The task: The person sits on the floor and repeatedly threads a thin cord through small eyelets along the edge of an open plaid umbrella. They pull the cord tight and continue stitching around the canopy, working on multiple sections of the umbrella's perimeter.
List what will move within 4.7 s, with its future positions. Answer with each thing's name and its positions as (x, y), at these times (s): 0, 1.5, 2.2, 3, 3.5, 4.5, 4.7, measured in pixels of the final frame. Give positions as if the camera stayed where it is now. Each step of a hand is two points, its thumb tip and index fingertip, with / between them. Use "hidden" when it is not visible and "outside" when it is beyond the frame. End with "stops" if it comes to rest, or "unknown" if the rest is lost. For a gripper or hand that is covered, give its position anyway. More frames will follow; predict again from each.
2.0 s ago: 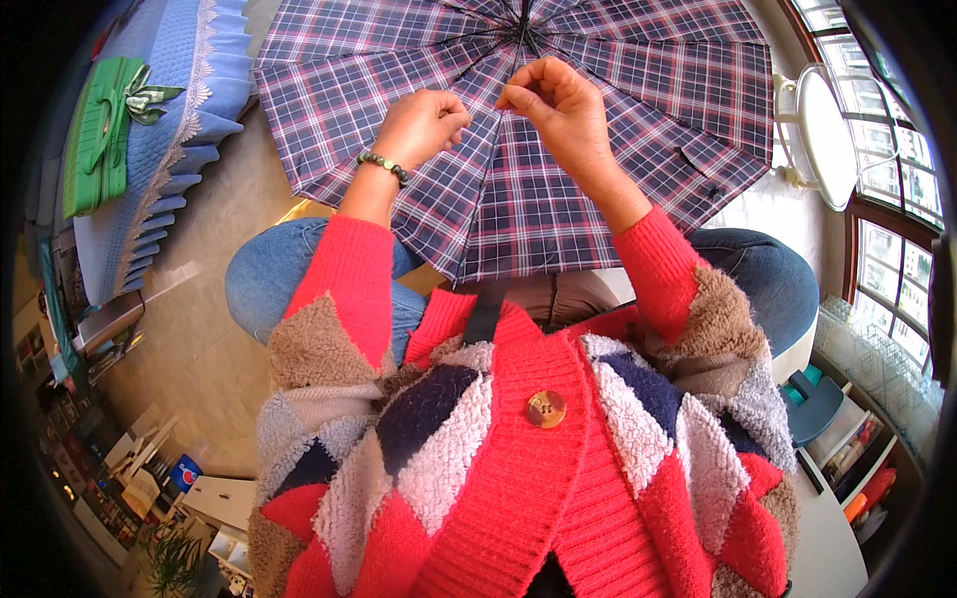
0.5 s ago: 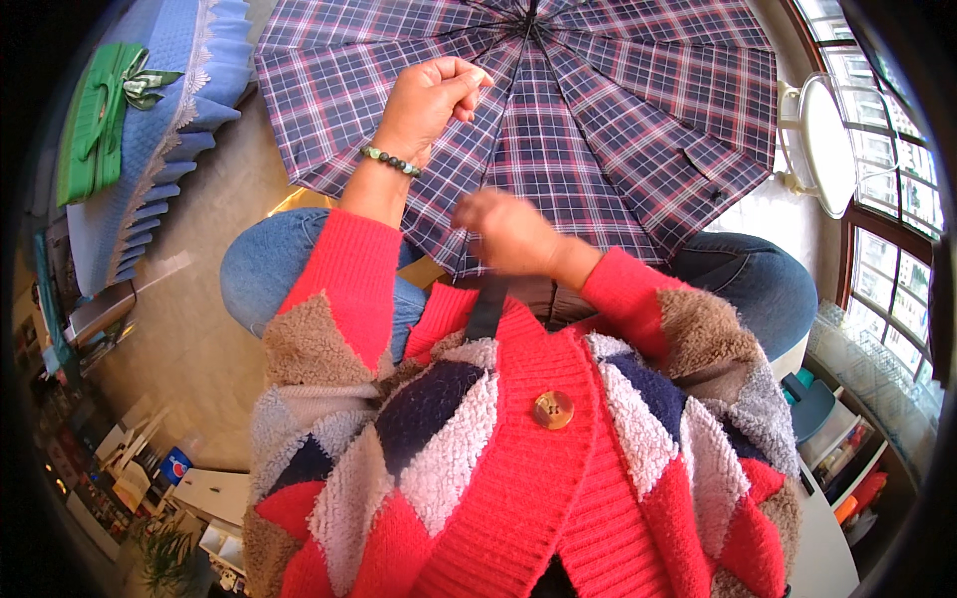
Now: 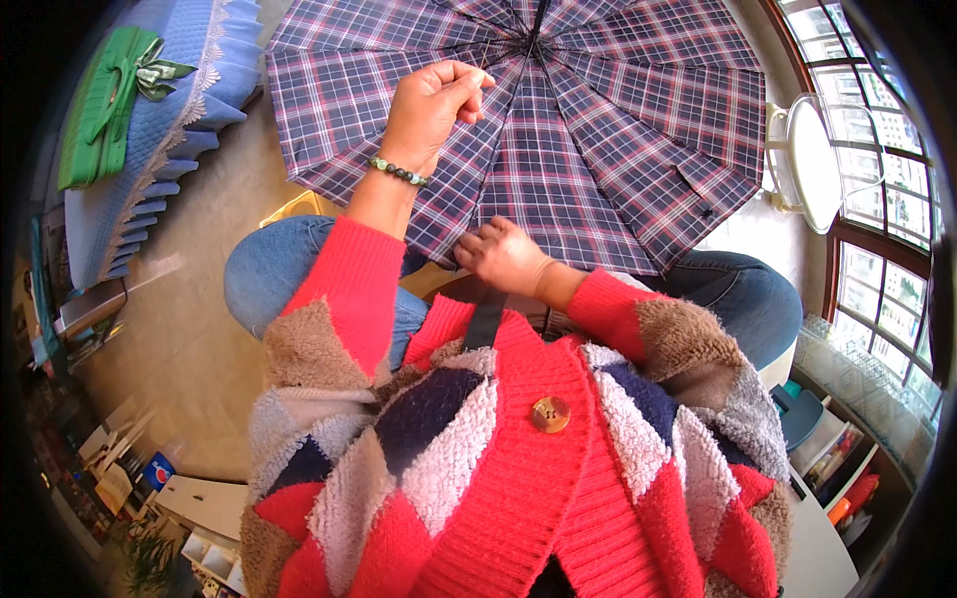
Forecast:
open navy plaid umbrella: (528, 90) (547, 169) (548, 168) (520, 127) (515, 157) (526, 138) (529, 145)
sewing needle with thin thread: (495, 82) (519, 261) (532, 261) (532, 172) (544, 75) (556, 217) (552, 257)
left hand: (481, 75)/(493, 82) (511, 248)/(509, 258) (527, 247)/(524, 260) (530, 153)/(530, 169) (525, 51)/(545, 75) (546, 224)/(540, 229) (527, 261)/(521, 262)
right hand: (473, 261)/(472, 253) (655, 378)/(641, 348) (592, 273)/(593, 272) (566, 235)/(570, 247) (583, 278)/(596, 280) (591, 271)/(595, 267) (588, 270)/(593, 265)

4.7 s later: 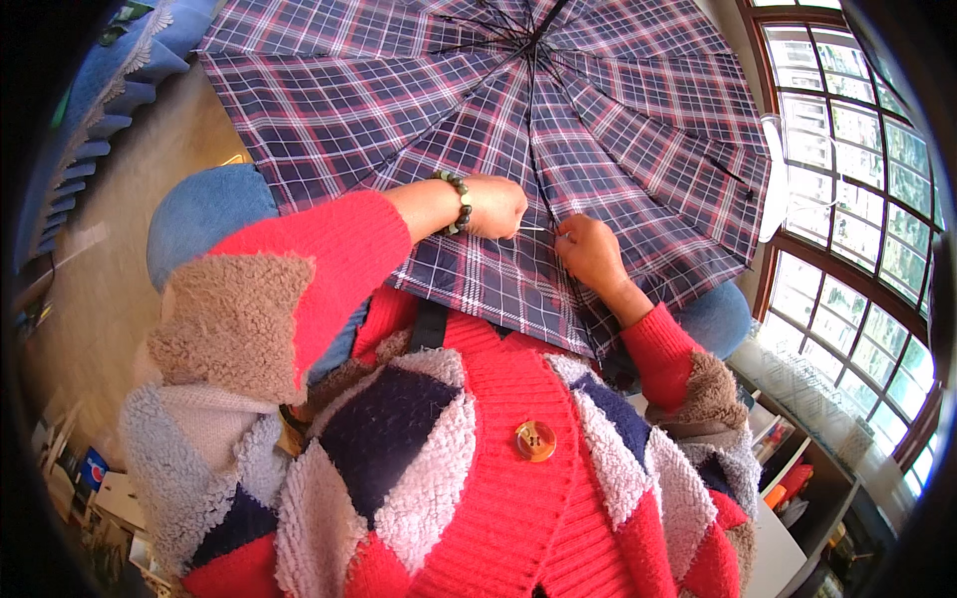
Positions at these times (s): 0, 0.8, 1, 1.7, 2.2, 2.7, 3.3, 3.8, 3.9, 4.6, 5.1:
open navy plaid umbrella: (520, 109) (528, 104) (530, 102) (529, 100) (528, 94) stops
sewing needle with thin thread: (534, 229) (509, 210) (514, 214) (520, 220) (519, 223) stops
left hand: (509, 230)/(501, 229) (503, 214)/(489, 213) (502, 214)/(494, 216) (501, 219)/(501, 222) (505, 217)/(504, 220) (508, 221)/(510, 220) stops
right hand: (559, 242)/(562, 236) (541, 248)/(541, 241) (542, 247)/(538, 241) stops

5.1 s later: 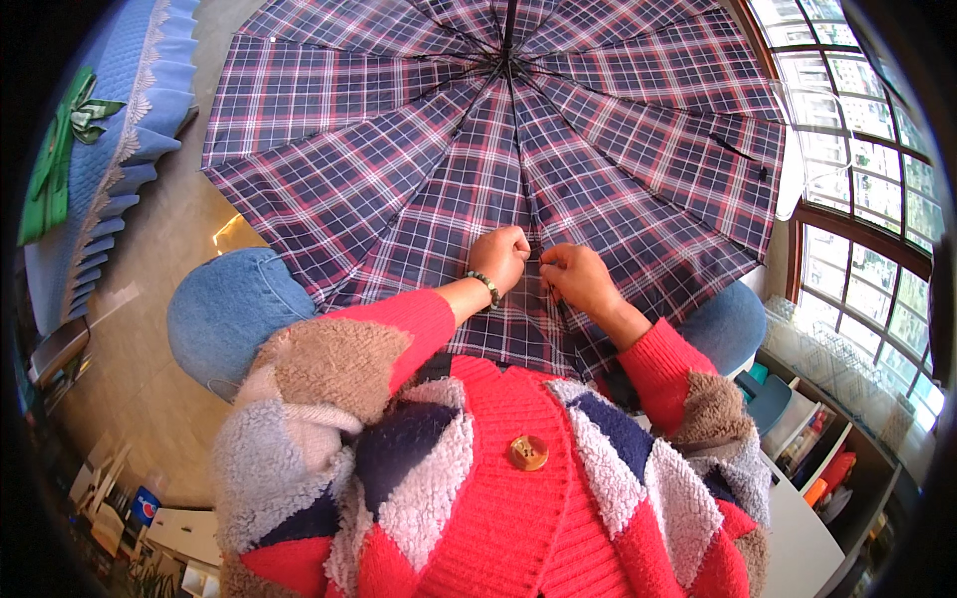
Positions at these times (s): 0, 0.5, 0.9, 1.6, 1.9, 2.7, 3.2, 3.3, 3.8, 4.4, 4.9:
right hand: (546, 269)/(543, 265) (560, 245)/(557, 243) (557, 243)/(554, 249) (544, 261)/(549, 265) stops

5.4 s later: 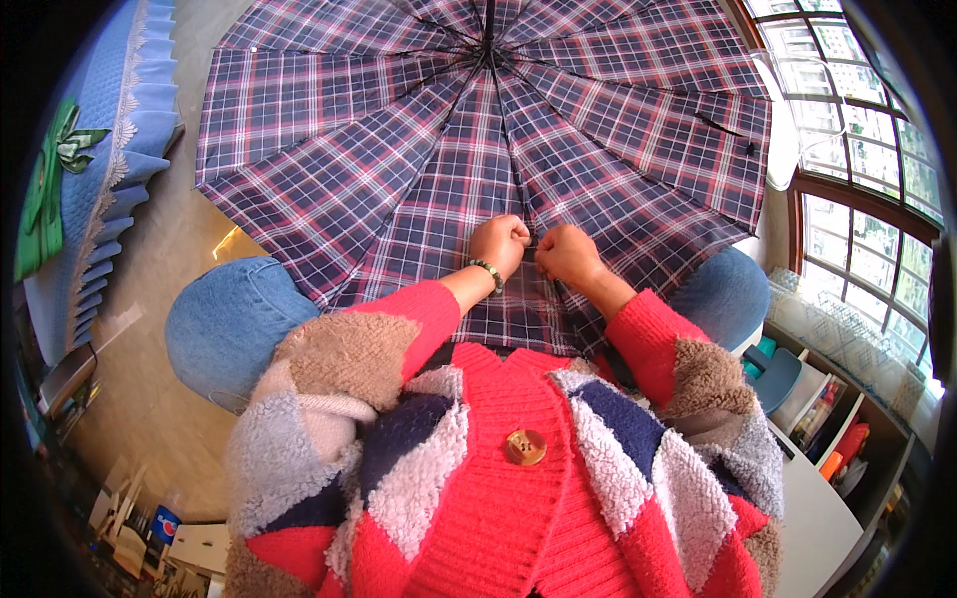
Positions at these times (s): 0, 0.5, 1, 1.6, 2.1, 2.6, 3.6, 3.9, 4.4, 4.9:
sewing needle with thin thread: (531, 245) (534, 240) (535, 240) (535, 228) (537, 227) (528, 221) (534, 178) (570, 163) (570, 133) (535, 191)
left hand: (524, 239)/(520, 238) (526, 236)/(523, 234) (529, 237)/(526, 235) (525, 235)/(522, 225) (523, 232)/(525, 226) (508, 221)/(519, 223) (511, 216)/(514, 211) (513, 221)/(516, 216) (539, 240)/(538, 237) (545, 250)/(536, 236)
right hand: (541, 253)/(542, 257) (545, 230)/(546, 235) (554, 222)/(554, 233) (561, 228)/(552, 232) (557, 223)/(556, 218) (548, 227)/(546, 222) (560, 161)/(561, 164) (597, 129)/(597, 131) (573, 131)/(576, 127) (546, 188)/(544, 186)

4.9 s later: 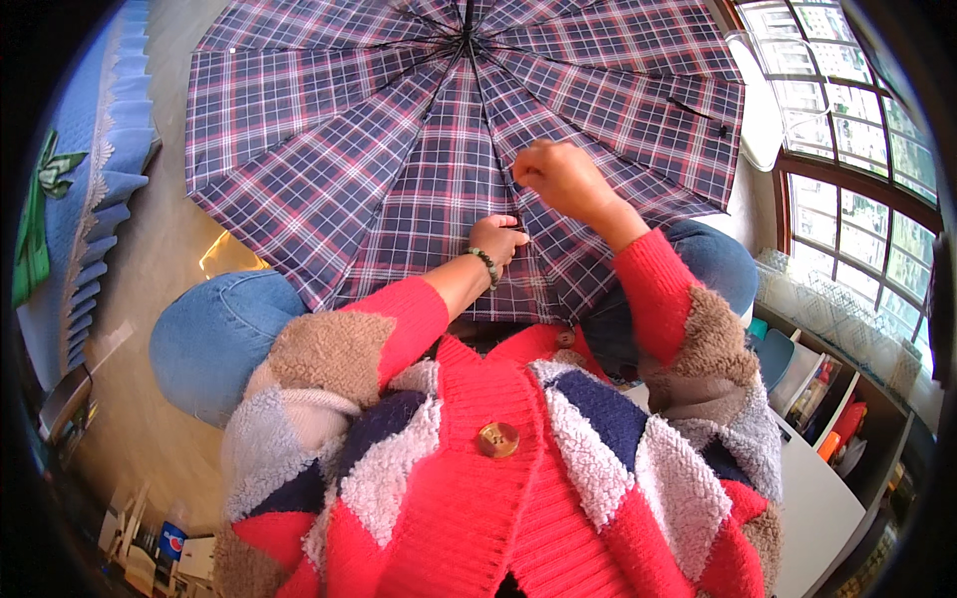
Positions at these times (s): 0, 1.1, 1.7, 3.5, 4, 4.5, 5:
sewing needle with thin thread: (514, 179) (527, 210) (527, 212) (526, 214) (523, 208) (514, 219) (503, 214)
right hand: (525, 175)/(524, 174) (538, 207)/(534, 208) (535, 203)/(535, 206) (538, 208)/(537, 209) (532, 206)/(530, 197) (522, 221)/(520, 208) (504, 203)/(504, 200)

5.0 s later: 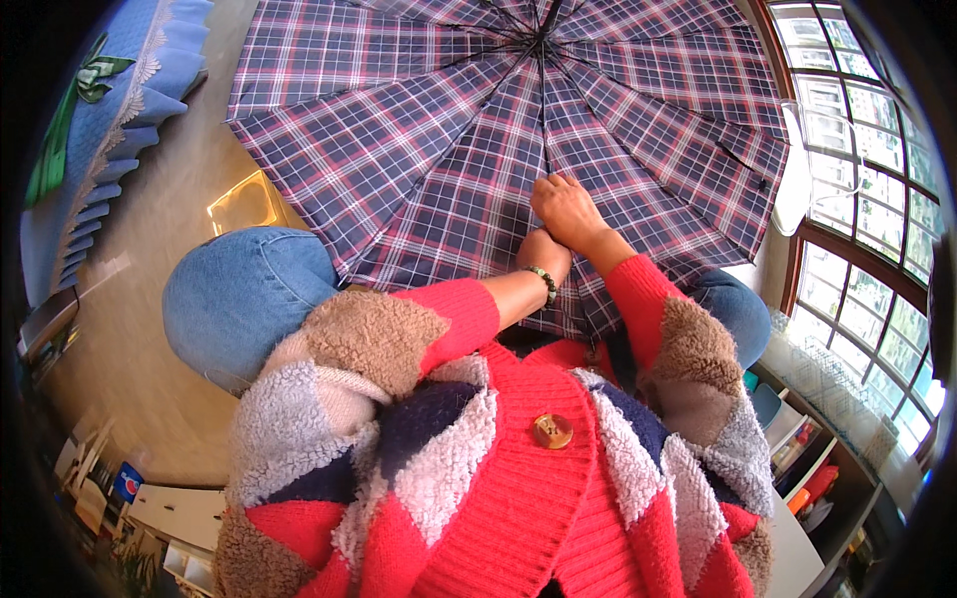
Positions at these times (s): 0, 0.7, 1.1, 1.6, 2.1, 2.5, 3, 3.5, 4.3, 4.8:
sewing needle with thin thread: (538, 215) (546, 164) (548, 159) (574, 149) (573, 145) (573, 151) (524, 116) (510, 129) (527, 211) (536, 206)
left hand: (563, 239)/(557, 242) (553, 251)/(552, 244) (545, 155)/(558, 163) (576, 163)/(577, 159) (582, 163)/(585, 146) (570, 153)/(570, 149) (522, 112)/(521, 114) (509, 122)/(508, 126) (517, 202)/(515, 206) (528, 209)/(525, 208)
right hand: (542, 205)/(542, 202) (548, 155)/(547, 156) (558, 162)/(560, 164) (582, 146)/(585, 147) (580, 148)/(580, 145) (583, 148)/(583, 148) (576, 286)/(587, 288) (570, 277)/(571, 274) (546, 234)/(551, 228) (554, 231)/(561, 227)

